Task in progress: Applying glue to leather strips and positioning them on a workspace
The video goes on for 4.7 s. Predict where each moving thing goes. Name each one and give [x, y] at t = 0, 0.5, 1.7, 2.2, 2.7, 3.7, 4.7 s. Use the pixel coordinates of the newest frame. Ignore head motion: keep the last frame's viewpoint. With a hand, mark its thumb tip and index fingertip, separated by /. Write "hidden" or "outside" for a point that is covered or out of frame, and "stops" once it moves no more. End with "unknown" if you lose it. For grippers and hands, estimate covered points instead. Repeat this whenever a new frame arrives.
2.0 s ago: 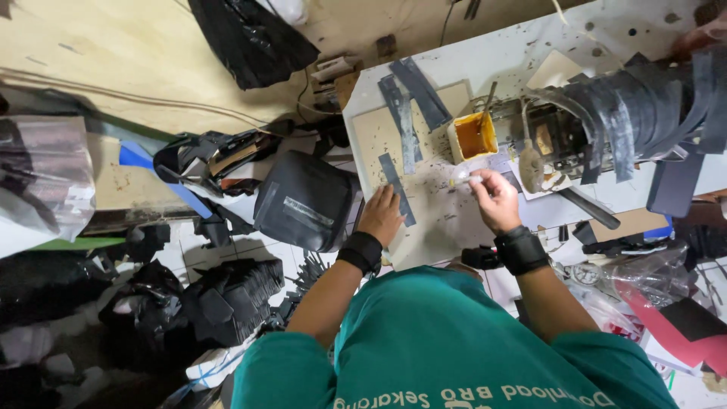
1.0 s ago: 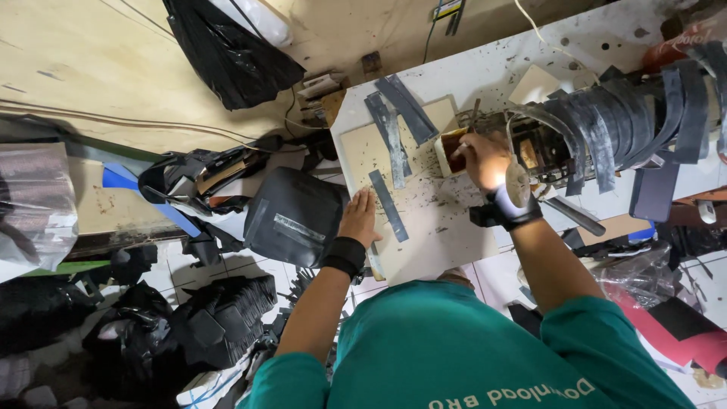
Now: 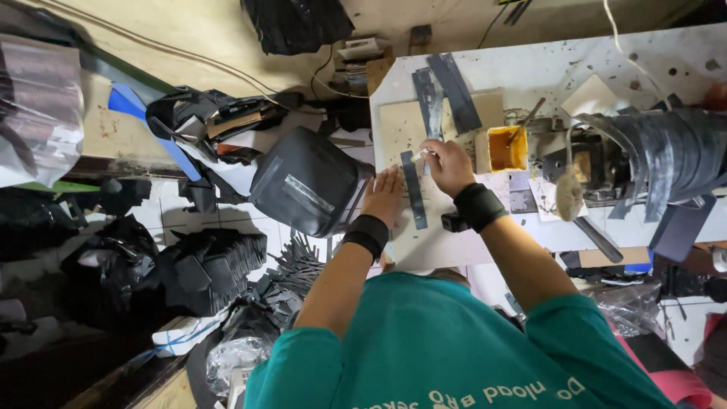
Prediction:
small glue brush: [420, 155] [412, 149] [427, 216] [414, 152] [405, 154] [514, 149] [490, 175]
left hand: [393, 224]/[399, 175] [394, 224]/[398, 178] [392, 197]/[397, 171] [401, 196]/[399, 173] [396, 195]/[399, 175] [393, 225]/[397, 174] [398, 208]/[399, 174]
right hand: [425, 154]/[422, 147] [415, 148]/[412, 143] [436, 213]/[432, 209] [417, 152]/[412, 144] [407, 153]/[401, 147] [518, 153]/[518, 144] [495, 173]/[494, 165]

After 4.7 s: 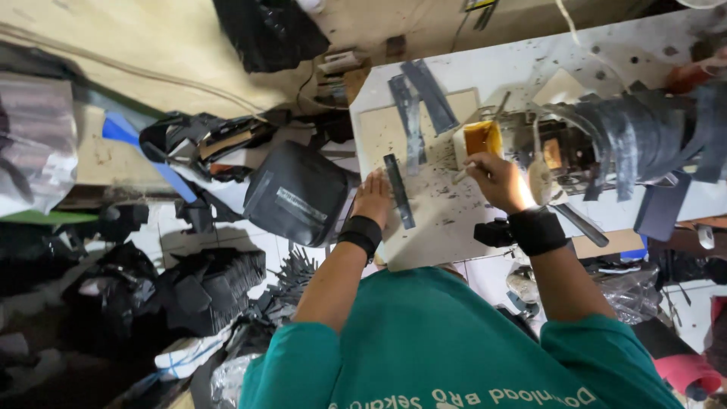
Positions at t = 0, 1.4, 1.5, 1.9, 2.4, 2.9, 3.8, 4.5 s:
small glue brush: [463, 173] [406, 222] [406, 222] [409, 221] [487, 169] [491, 148] [489, 149] [393, 167]
left hand: [384, 213]/[383, 179] [384, 199]/[384, 177] [384, 200]/[383, 177] [379, 205]/[382, 177] [385, 205]/[384, 178] [382, 233]/[381, 182] [382, 230]/[381, 182] [386, 219]/[384, 181]
right hand: [469, 171]/[467, 163] [414, 220]/[406, 219] [414, 221]/[407, 220] [416, 220]/[412, 223] [496, 176]/[492, 168] [495, 150]/[494, 141] [487, 146]/[486, 139] [396, 165]/[393, 157]

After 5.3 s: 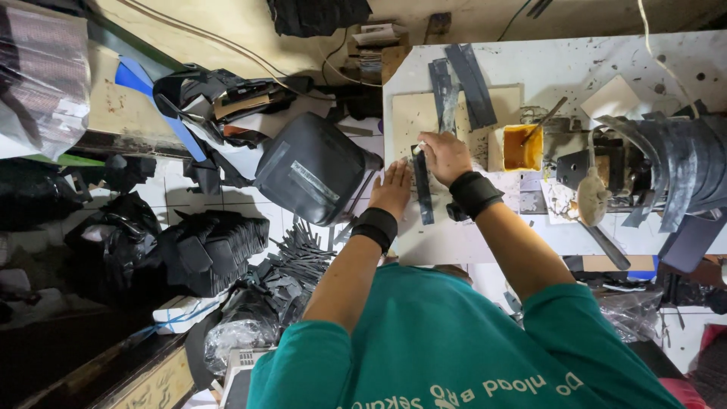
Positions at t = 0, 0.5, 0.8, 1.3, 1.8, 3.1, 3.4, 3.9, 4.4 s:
small glue brush: [418, 149] [424, 177] [427, 197] [429, 144] [426, 160] [462, 201] [470, 198] [464, 202] [439, 169]
left hand: [400, 218]/[408, 168] [400, 195]/[407, 164] [400, 187]/[407, 163] [396, 215]/[407, 166] [397, 199]/[408, 164] [404, 216]/[409, 165] [407, 215]/[409, 167] [412, 207]/[406, 187] [405, 226]/[403, 194]
right hand: [421, 146]/[418, 138] [429, 173]/[422, 168] [430, 193]/[429, 191] [433, 144]/[429, 136] [429, 157]/[425, 151] [471, 199]/[469, 193] [478, 198]/[478, 192] [476, 199]/[475, 194] [442, 172]/[442, 162]

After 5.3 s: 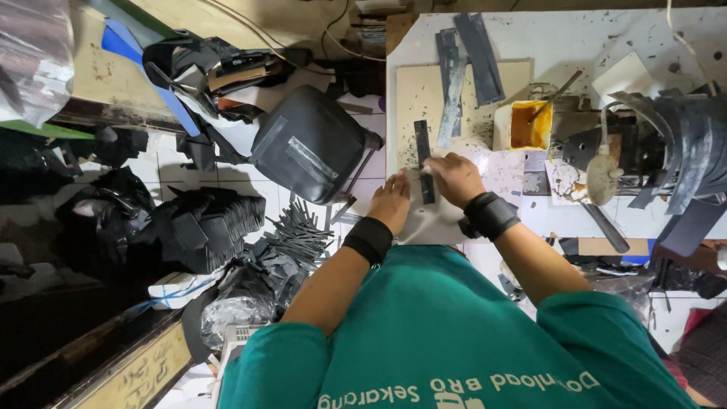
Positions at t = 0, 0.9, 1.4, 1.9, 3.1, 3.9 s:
small glue brush: [426, 169] [427, 188] [430, 151] [436, 160] [468, 182] [464, 181]
dark leather strip: [424, 161] [424, 161] [424, 161] [424, 161] [435, 149] [432, 156]
left hand: [402, 205]/[407, 181] [402, 206]/[406, 179] [401, 202]/[405, 179] [402, 203]/[406, 179] [421, 128]/[412, 109] [425, 129]/[418, 109]
right hand: [432, 166]/[426, 162] [434, 183]/[426, 183] [436, 150]/[428, 141] [442, 160]/[435, 150] [479, 178]/[478, 173] [480, 178]/[478, 173]

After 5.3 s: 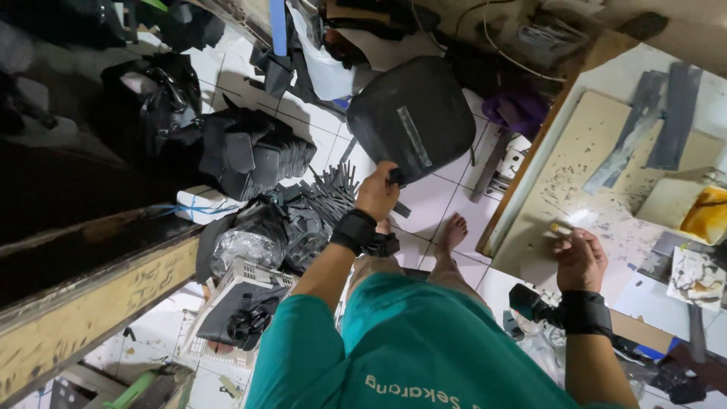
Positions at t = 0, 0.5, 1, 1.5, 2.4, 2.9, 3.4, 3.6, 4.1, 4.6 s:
small glue brush: [562, 229] [569, 232] [565, 237] [562, 239] [561, 252] [611, 280] [603, 275] [608, 279] [613, 278] [615, 281]
dark leather strip: [395, 180] [379, 133] [354, 123] [352, 119] hidden hidden hidden hidden hidden hidden
light gray leather strip: [619, 153] [619, 153] [619, 153] [619, 153] [619, 153] [610, 166] [591, 154] [593, 150] [607, 168] [577, 206]
left hand: [392, 187]/[394, 167] [380, 143]/[379, 128] [378, 141]/[377, 127] [375, 136]/[365, 117] [506, 196]/[513, 179] [564, 229]/[581, 206] [556, 213]/[570, 185] [561, 212]/[568, 181] [571, 229]/[584, 196] [553, 249]/[547, 232]
right hand: [579, 236]/[579, 235] [585, 236]/[585, 234] [582, 242]/[581, 238] [579, 244]/[578, 240] [578, 255]/[575, 250] [627, 285]/[626, 277] [622, 277]/[620, 269] [625, 283]/[622, 274] [628, 282]/[626, 273] [631, 285]/[629, 276]

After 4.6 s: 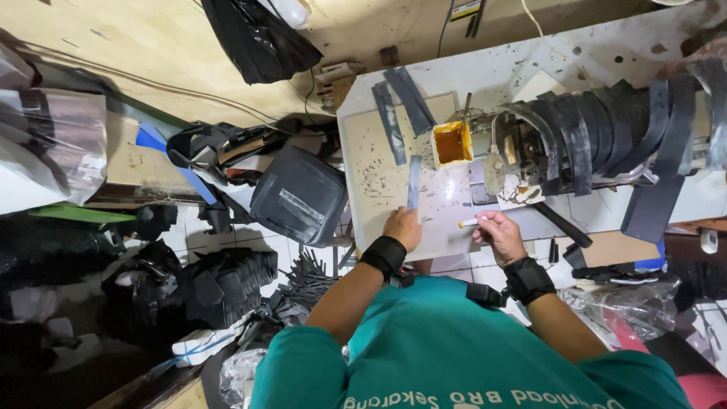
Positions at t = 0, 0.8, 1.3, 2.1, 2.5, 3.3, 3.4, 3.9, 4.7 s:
small glue brush: [469, 223] [463, 222] [461, 214] [445, 147] [443, 153] [414, 186] [410, 184] [402, 178] [401, 183]
light gray leather strip: [413, 189] [416, 217] [411, 216] stops
left hand: [422, 227]/[413, 218] [420, 237]/[416, 230] [415, 239]/[414, 201] [383, 234]/[374, 184] [381, 238]/[374, 185] [380, 223]/[376, 184] [381, 231]/[375, 184] [378, 234]/[385, 194] [377, 231]/[389, 186]
right hand: [478, 218]/[477, 213] [472, 217]/[472, 213] [472, 211]/[471, 204] [445, 147]/[446, 141] [444, 151]/[444, 144] [419, 188]/[415, 180] [414, 186]/[411, 178] [405, 182]/[402, 174] [405, 188]/[402, 180]

